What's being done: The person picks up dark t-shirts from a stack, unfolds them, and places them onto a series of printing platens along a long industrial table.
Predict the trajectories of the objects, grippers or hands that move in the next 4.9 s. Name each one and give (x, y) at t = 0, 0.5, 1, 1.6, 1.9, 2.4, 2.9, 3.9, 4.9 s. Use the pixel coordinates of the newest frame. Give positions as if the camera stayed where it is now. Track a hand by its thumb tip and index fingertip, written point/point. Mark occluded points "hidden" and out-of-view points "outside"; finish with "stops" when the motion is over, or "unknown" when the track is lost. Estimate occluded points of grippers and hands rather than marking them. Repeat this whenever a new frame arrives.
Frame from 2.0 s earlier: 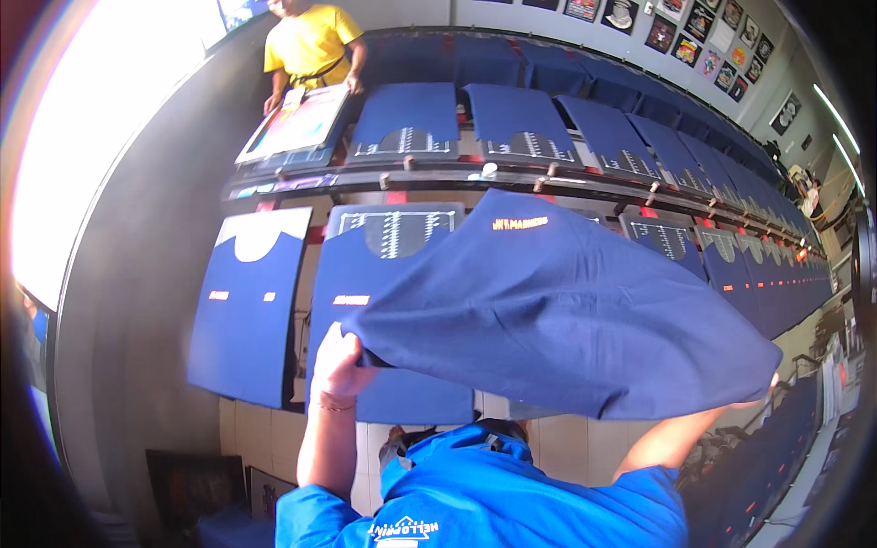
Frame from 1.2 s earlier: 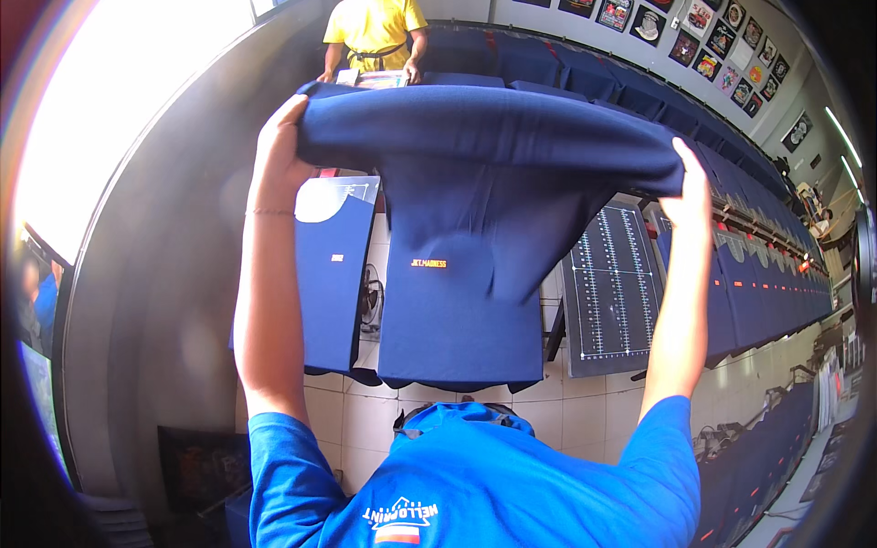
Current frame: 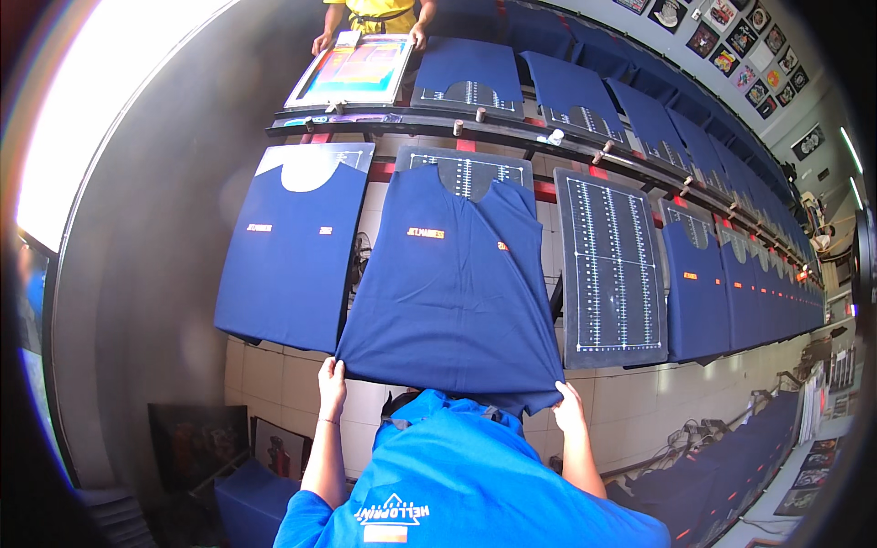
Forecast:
stack of navy t-shirts: (455, 285) (458, 273) (450, 284) (425, 66) (205, 122) (202, 165) (244, 272) (292, 257) (169, 175)
left hand: (342, 361)/(343, 362) (366, 323)/(384, 331) (349, 364)/(353, 365) (206, 78)/(220, 73) (93, 104)/(107, 92) (121, 122)/(133, 116) (170, 278)/(177, 277) (224, 290)/(241, 293) (103, 129)/(132, 109)
right hand: (560, 383)/(557, 379) (553, 331)/(536, 335) (548, 377)/(537, 373) (753, 154)/(725, 127) (701, 14)/outside (371, 31)/(374, 42) (355, 306)/(374, 301) (359, 314)/(379, 312) (346, 343)/(341, 278)

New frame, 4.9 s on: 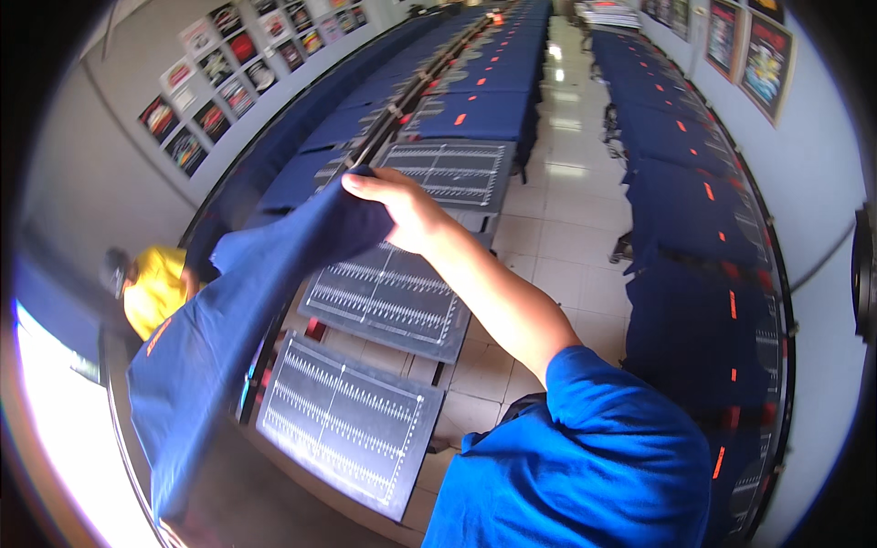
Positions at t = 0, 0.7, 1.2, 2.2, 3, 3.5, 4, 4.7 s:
stack of navy t-shirts: (233, 315) (754, 347) (801, 444) (679, 496) (674, 491) (809, 400) (785, 262) (722, 308)
left hand: (144, 434)/(151, 415) (558, 80)/(553, 73) (838, 274)/(837, 289) (630, 400)/(630, 401) (644, 409)/(636, 412) (814, 263)/(820, 271) (795, 162)/(796, 174) (694, 217)/(696, 224)
right hand: (358, 179)/(339, 189) (809, 444)/(817, 423) unknown

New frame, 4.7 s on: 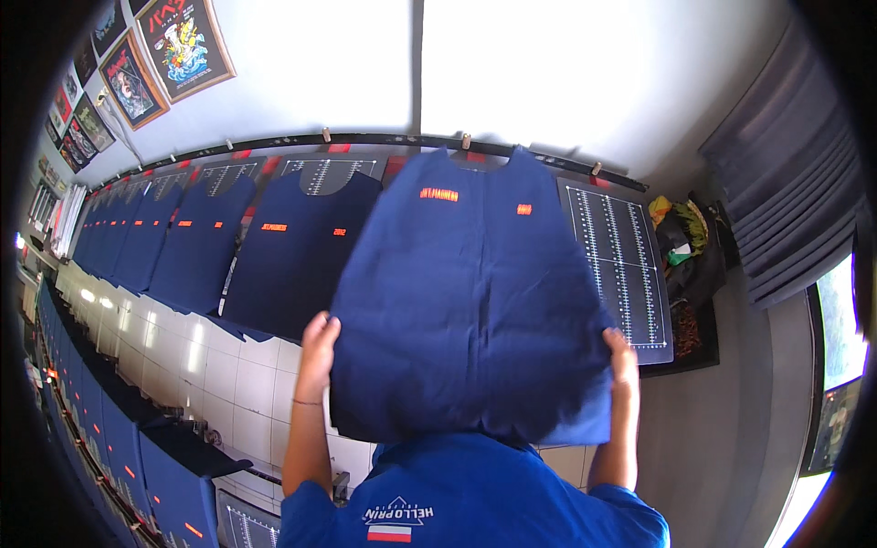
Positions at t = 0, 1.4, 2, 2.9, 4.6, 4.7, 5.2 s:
stack of navy t-shirts: (477, 301) (457, 280) (234, 156) (235, 229) (289, 254) (236, 222) (126, 211)
left hand: (340, 318)/(348, 314) (354, 329)/(363, 328) (140, 136)/(153, 124) (161, 237)/(171, 229) (214, 273)/(224, 278) (184, 201)/(194, 197) (87, 198)/(93, 190)
right hand: (612, 333)/(607, 329) (570, 349)/(564, 344) (679, 160)/(671, 136) (402, 268)/(411, 265) (382, 348)/(385, 347) (384, 212)/(394, 223) (201, 158)/(228, 145)

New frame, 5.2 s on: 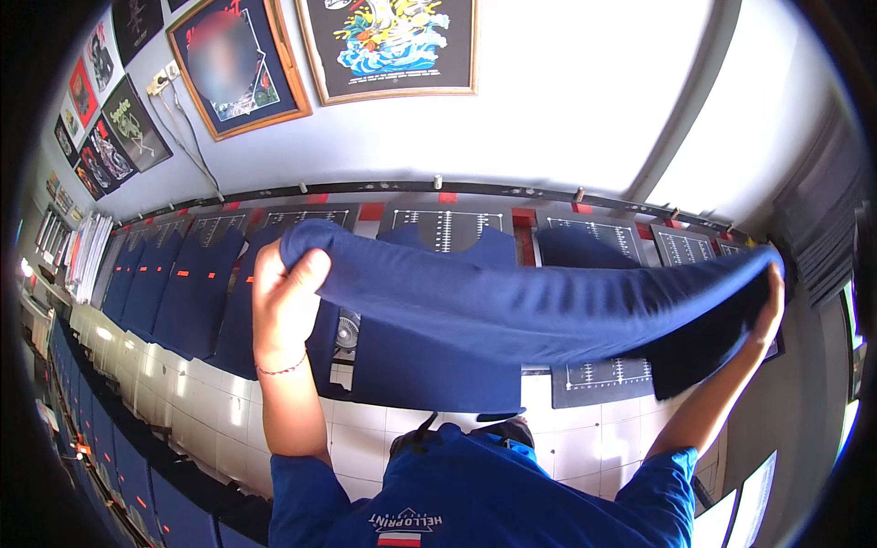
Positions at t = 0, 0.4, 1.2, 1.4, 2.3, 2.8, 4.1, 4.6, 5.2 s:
stack of navy t-shirts: (528, 301) (438, 271) (435, 337) (432, 336) (433, 334) (335, 212) (233, 314) (271, 322) (289, 308)
left hand: (316, 255)/(334, 233) (264, 194)/(278, 192) (331, 393)/(337, 382) (330, 397)/(334, 385) (340, 404)/(352, 407) (210, 235)/(223, 215) (176, 330)/(184, 323) (211, 378)/(216, 374) (228, 336)/(247, 344)
right hand: (776, 270)/(763, 258) (645, 208)/(633, 208) (548, 405)/(543, 401) (548, 411)/(542, 407) (536, 413)/(522, 414) (655, 240)/(626, 213) (334, 353)/(346, 359) (350, 408)/(354, 405) (361, 355)/(360, 368)

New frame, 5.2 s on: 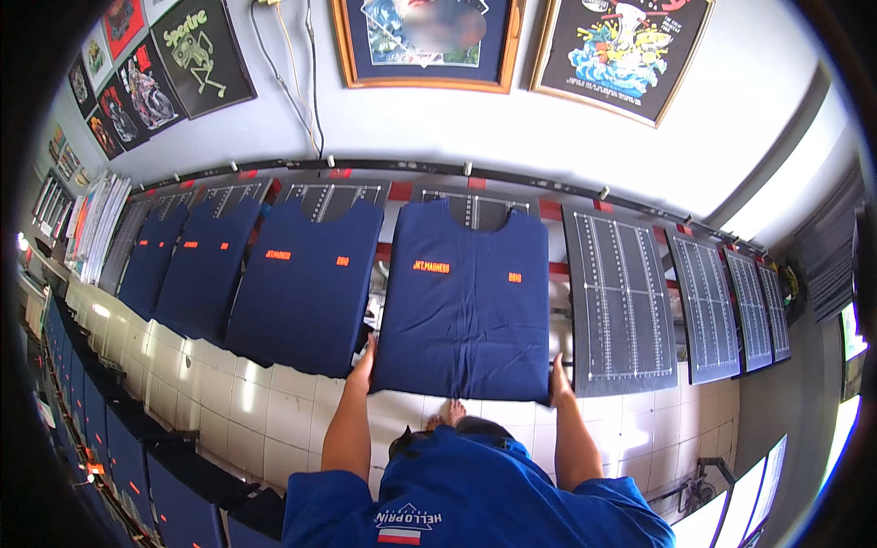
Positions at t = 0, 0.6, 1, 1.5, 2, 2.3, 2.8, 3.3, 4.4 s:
stack of navy t-shirts: (466, 304) (464, 307) (397, 170) (234, 241) (189, 228) (285, 296) (304, 297) (317, 285) (129, 231)
left hand: (374, 337)/(390, 345) (351, 342)/(360, 334) (216, 175)/(232, 180) (156, 175)/(169, 172) (130, 207)/(144, 198) (212, 325)/(219, 321) (225, 348)/(226, 341) (244, 322)/(266, 331) (96, 224)/(103, 213)
right hand: (557, 353)/(535, 366) (582, 386)/(574, 383) (745, 257)/(731, 228) (485, 172)/(500, 168) (370, 184)/(389, 189) (382, 359)/(387, 363) (400, 397)/(415, 396) (393, 339)/(382, 341) (225, 229)/(262, 195)

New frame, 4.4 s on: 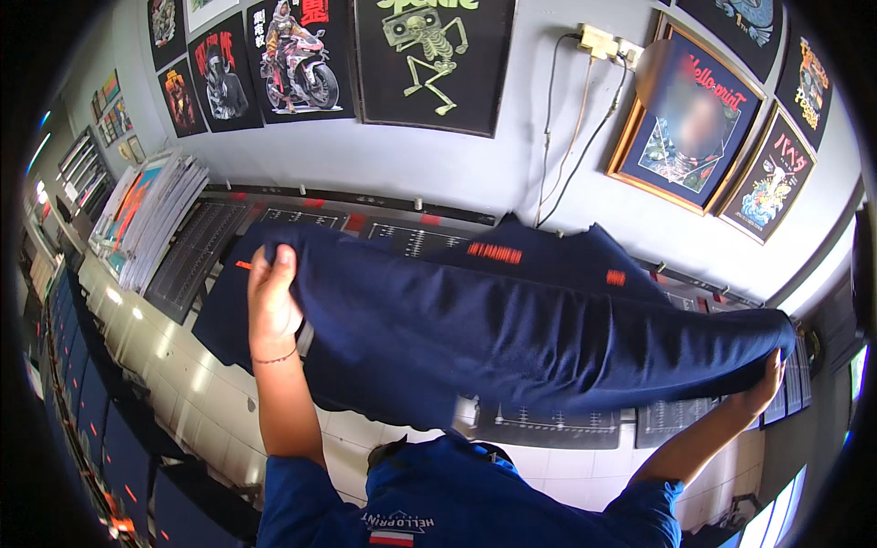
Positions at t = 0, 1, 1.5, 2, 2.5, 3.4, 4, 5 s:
stack of navy t-shirts: (521, 322) (341, 315) (377, 347) (401, 325) (397, 340) (333, 202) (189, 239) (240, 294)
left hand: (279, 253)/(294, 230) (231, 287)/(246, 283) (278, 381)/(287, 377) (312, 347)/(313, 338) (294, 384)/(305, 395) (221, 197)/(241, 188) (156, 197)/(158, 182) (178, 324)/(187, 320)
right hand: (774, 354)/(772, 333) (525, 353)/(535, 360) (485, 434)/(480, 430) (473, 400)/(484, 398) (476, 398)/(459, 399) (546, 267)/(539, 254) (313, 188)/(320, 191) (295, 371)/(300, 371)

